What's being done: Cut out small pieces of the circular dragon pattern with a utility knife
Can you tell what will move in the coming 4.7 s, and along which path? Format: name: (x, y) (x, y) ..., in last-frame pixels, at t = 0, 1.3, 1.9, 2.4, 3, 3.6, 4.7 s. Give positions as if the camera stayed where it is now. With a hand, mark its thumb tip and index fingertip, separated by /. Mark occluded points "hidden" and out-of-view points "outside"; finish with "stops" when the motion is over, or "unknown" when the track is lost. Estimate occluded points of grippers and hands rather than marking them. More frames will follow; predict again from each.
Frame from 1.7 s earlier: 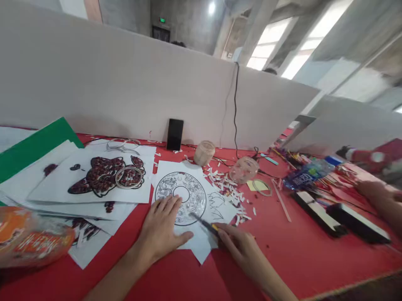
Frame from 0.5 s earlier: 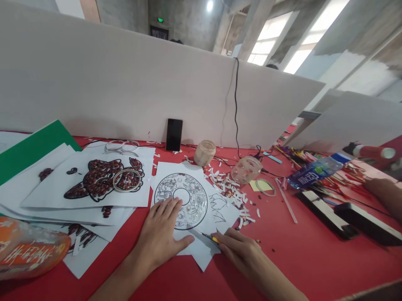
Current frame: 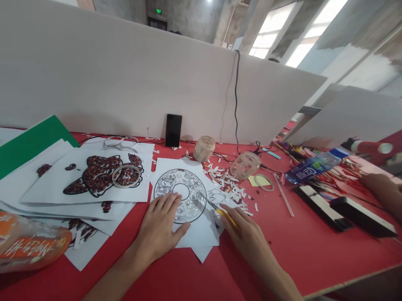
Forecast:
yellow utility knife: (226, 216) (215, 229) (216, 231) (216, 226) (215, 230) (215, 231) (223, 201)
right hand: (225, 216)/(219, 206) (219, 230)/(210, 229) (221, 232)/(211, 228) (221, 227)/(211, 226) (219, 230)/(210, 230) (219, 232)/(211, 235) (223, 204)/(222, 199)

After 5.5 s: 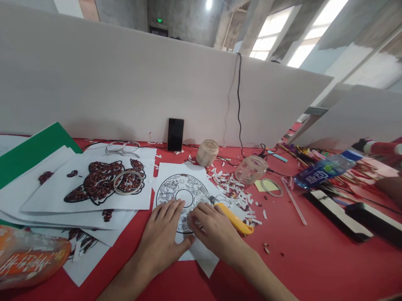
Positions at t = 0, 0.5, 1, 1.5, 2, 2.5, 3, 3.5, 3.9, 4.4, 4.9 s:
thin white tape roll: (128, 183) (128, 183) (128, 183) (130, 182) (183, 201) (183, 200) (182, 201) (181, 203) (146, 186) (139, 189) (139, 189)
left hand: (189, 234)/(186, 202) (190, 234)/(185, 202) (190, 234)/(185, 201) (134, 191)/(137, 187) (186, 214)/(188, 205) (185, 214)/(187, 210) (181, 212)/(185, 210) (180, 215)/(184, 219) (157, 197)/(159, 194) (187, 216)/(187, 221) (182, 212)/(180, 218)
right hand: (193, 219)/(194, 222) (197, 214)/(198, 221) (238, 195)/(225, 187) (220, 192)/(213, 188) (190, 216)/(187, 196) (194, 210)/(192, 212) (193, 213)/(196, 195) (187, 214)/(185, 219) (192, 221)/(188, 226) (190, 221)/(187, 222) (196, 215)/(195, 212)

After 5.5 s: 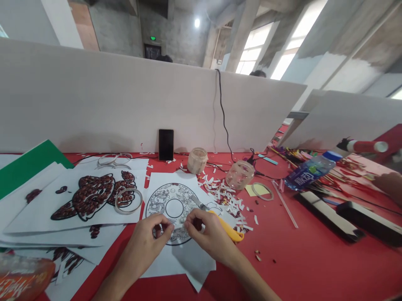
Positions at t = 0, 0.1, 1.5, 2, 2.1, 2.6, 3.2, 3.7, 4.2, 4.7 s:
yellow utility knife: (226, 227) (226, 227) (226, 227) (226, 227) (226, 227) (226, 227) (212, 214) (213, 214) (219, 210) (220, 210)
left hand: (172, 222)/(173, 229) (174, 222)/(174, 229) (184, 235)/(180, 240) (182, 236)/(178, 242) (182, 237)/(178, 244) (181, 240)/(171, 246) (186, 244)/(178, 210) (186, 249)/(175, 208) stops
right hand: (187, 221)/(189, 226) (189, 219)/(190, 225) (202, 240)/(191, 233) (197, 241)/(192, 239) (197, 241)/(192, 239) (199, 247)/(187, 230) (212, 209)/(210, 207) (216, 212)/(211, 208) (211, 209)/(212, 210) (213, 205)/(215, 207)

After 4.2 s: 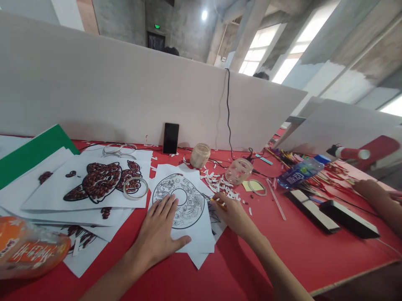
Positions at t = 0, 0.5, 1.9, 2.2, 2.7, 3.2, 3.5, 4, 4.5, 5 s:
yellow utility knife: (219, 202) (220, 202) (206, 241) (209, 239) (206, 242) stops
left hand: (187, 235)/(177, 199) (186, 236)/(177, 200) (188, 239)/(184, 204) (187, 238)/(184, 204) unknown
right hand: (213, 201)/(213, 202) (215, 197)/(215, 200) (215, 246)/(201, 234) (214, 241)/(203, 233) (213, 246)/(203, 240) (215, 248)/(203, 238) stops

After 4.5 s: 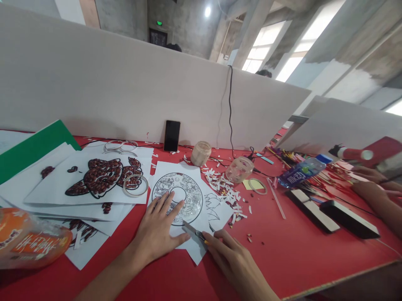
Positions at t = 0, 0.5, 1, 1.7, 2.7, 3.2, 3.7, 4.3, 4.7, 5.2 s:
yellow utility knife: (205, 241) (205, 241) (211, 241) hidden (207, 242) (207, 245) (209, 252) (213, 239) (210, 242) (208, 246)
right hand: (215, 246)/(202, 235) (216, 244)/(203, 234) (217, 248)/(204, 236) (189, 216)/(187, 220) (213, 247)/(203, 234) (219, 254)/(206, 238) (220, 258)/(206, 243) (219, 241)/(208, 229) (211, 243)/(203, 237) (209, 244)/(202, 243)

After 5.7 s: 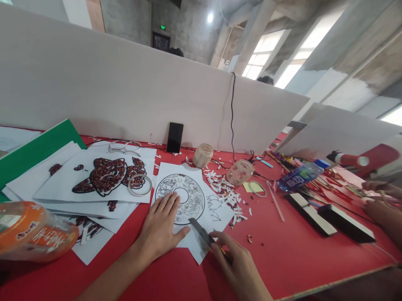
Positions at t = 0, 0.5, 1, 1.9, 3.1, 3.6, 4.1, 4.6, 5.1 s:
yellow utility knife: (213, 242) (215, 241) (212, 242) (220, 210) (217, 197) stops
thin white tape roll: (139, 185) (139, 185) (139, 185) (139, 185) (179, 196) (176, 198) (177, 199) (138, 178) (138, 180)
left hand: (186, 224)/(181, 197) (186, 229)/(180, 197) (187, 229)/(180, 197) (187, 226)/(181, 192) (178, 206)/(182, 198) (177, 206)/(181, 204) (176, 207)/(180, 211) (145, 185)/(146, 182) (183, 208)/(183, 214)
right hand: (213, 241)/(208, 236) (215, 242)/(210, 237) (213, 240)/(208, 237) (221, 209)/(219, 203) (185, 204)/(180, 198) (194, 200)/(195, 200) (184, 207)/(181, 211) (194, 206)/(192, 207) (187, 216)/(182, 213)

